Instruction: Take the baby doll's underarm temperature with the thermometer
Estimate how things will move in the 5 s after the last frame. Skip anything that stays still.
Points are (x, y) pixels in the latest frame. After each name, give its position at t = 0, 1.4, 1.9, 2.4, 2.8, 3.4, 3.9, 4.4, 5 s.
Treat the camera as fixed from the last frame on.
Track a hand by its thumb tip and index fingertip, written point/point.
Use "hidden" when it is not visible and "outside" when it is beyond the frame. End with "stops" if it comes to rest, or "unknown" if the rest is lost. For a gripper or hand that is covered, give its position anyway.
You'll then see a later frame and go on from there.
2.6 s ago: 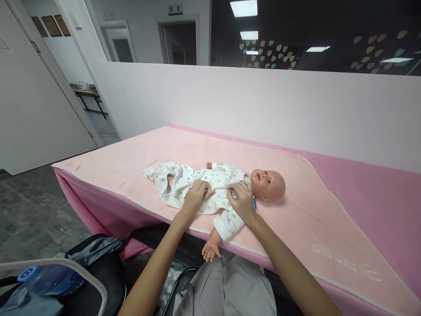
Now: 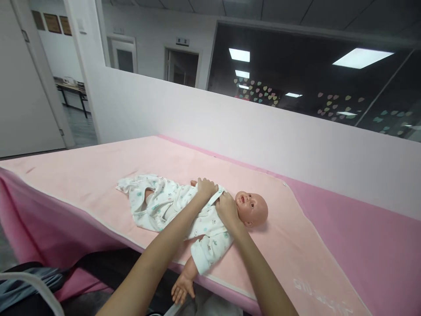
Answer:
right hand: (220, 198)/(215, 195) (275, 195)/(274, 190) (261, 195)/(256, 193) (261, 195)/(253, 195) (259, 200)/(252, 199) (265, 197)/(261, 197) (258, 200)/(253, 194) (266, 200)/(258, 196) (263, 201)/(261, 193)

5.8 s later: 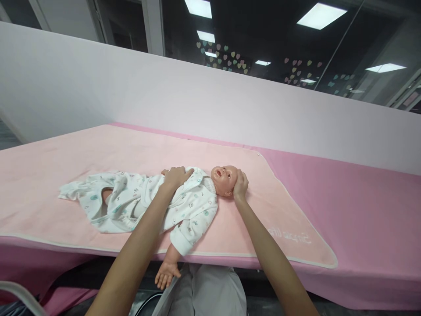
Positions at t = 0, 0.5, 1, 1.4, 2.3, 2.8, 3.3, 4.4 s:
right hand: (239, 171)/(235, 172) (234, 174)/(233, 168) (231, 175)/(230, 169) (231, 178)/(230, 169) (233, 175)/(233, 168) (237, 171)/(235, 168) (241, 174)/(235, 177) (231, 172)/(236, 168)

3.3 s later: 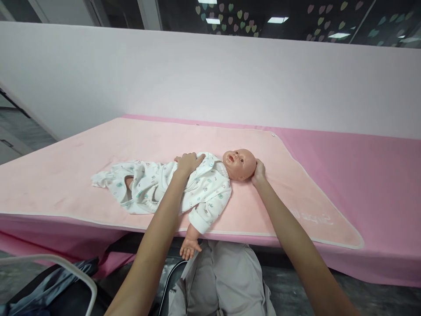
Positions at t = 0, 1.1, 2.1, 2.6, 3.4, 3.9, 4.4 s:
right hand: (254, 156)/(247, 159) (244, 154)/(248, 150) (243, 161)/(247, 155) (250, 160)/(250, 152) (249, 149)/(243, 156) (250, 149)/(246, 160) (262, 148)/(248, 156)

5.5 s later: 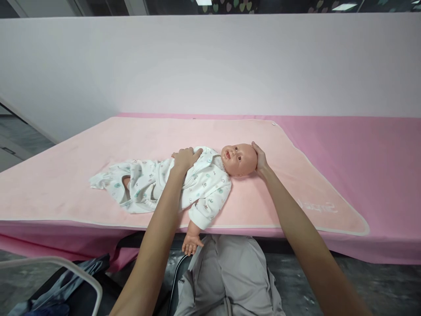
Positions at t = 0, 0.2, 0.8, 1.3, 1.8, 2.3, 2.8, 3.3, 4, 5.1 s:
left hand: (201, 150)/(194, 156) (201, 150)/(194, 156) (201, 150)/(194, 155) (201, 150)/(194, 155) (201, 150)/(194, 156) (201, 150)/(194, 155) (214, 168)/(220, 155) (200, 149)/(198, 142) (195, 150)/(193, 142) (185, 142)/(186, 144)
right hand: (252, 142)/(239, 149) (252, 142)/(240, 150) (254, 141)/(238, 149) (254, 141)/(238, 149) (252, 142)/(239, 149) (253, 142)/(238, 149) (252, 142)/(236, 149) (226, 145)/(223, 148) (205, 148)/(202, 150) (216, 129)/(214, 129)

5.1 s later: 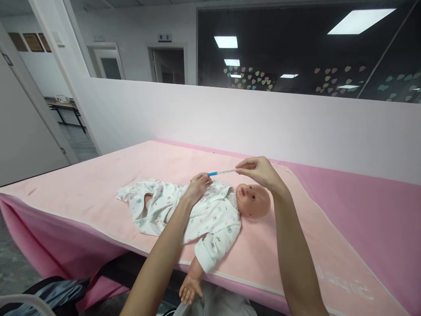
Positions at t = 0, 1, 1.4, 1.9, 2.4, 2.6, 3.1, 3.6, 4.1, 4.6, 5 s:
thermometer stick with blue tip: (222, 172) (245, 242) (242, 231) stops
left hand: (208, 175)/(208, 177) (226, 194)/(228, 194) (226, 193)/(229, 193) (224, 192)/(226, 191) (225, 195)/(228, 197) (225, 196)/(229, 197) (224, 200)/(227, 196) stops
right hand: (238, 171)/(236, 170) (256, 255)/(258, 264) (233, 211)/(232, 218) (228, 202)/(224, 203) (226, 200)/(223, 197) stops

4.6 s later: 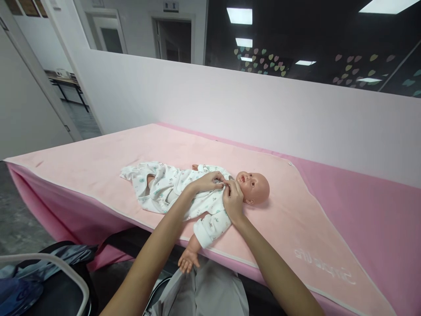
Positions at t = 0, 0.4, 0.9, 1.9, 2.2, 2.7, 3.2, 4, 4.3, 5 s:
left hand: (225, 186)/(226, 184) (224, 186)/(226, 185) (223, 186)/(225, 185) (223, 185)/(226, 184) (223, 183)/(225, 183) (224, 181)/(227, 184) (210, 181)/(213, 184) (212, 193)/(213, 190) (209, 194)/(213, 190) (211, 192)/(210, 193)
right hand: (229, 186)/(222, 183) (229, 186)/(222, 184) (229, 186)/(222, 184) (230, 186)/(224, 184) (228, 187)/(222, 184) (230, 186)/(223, 183) (215, 190)/(209, 184) (216, 191)/(213, 193) stops

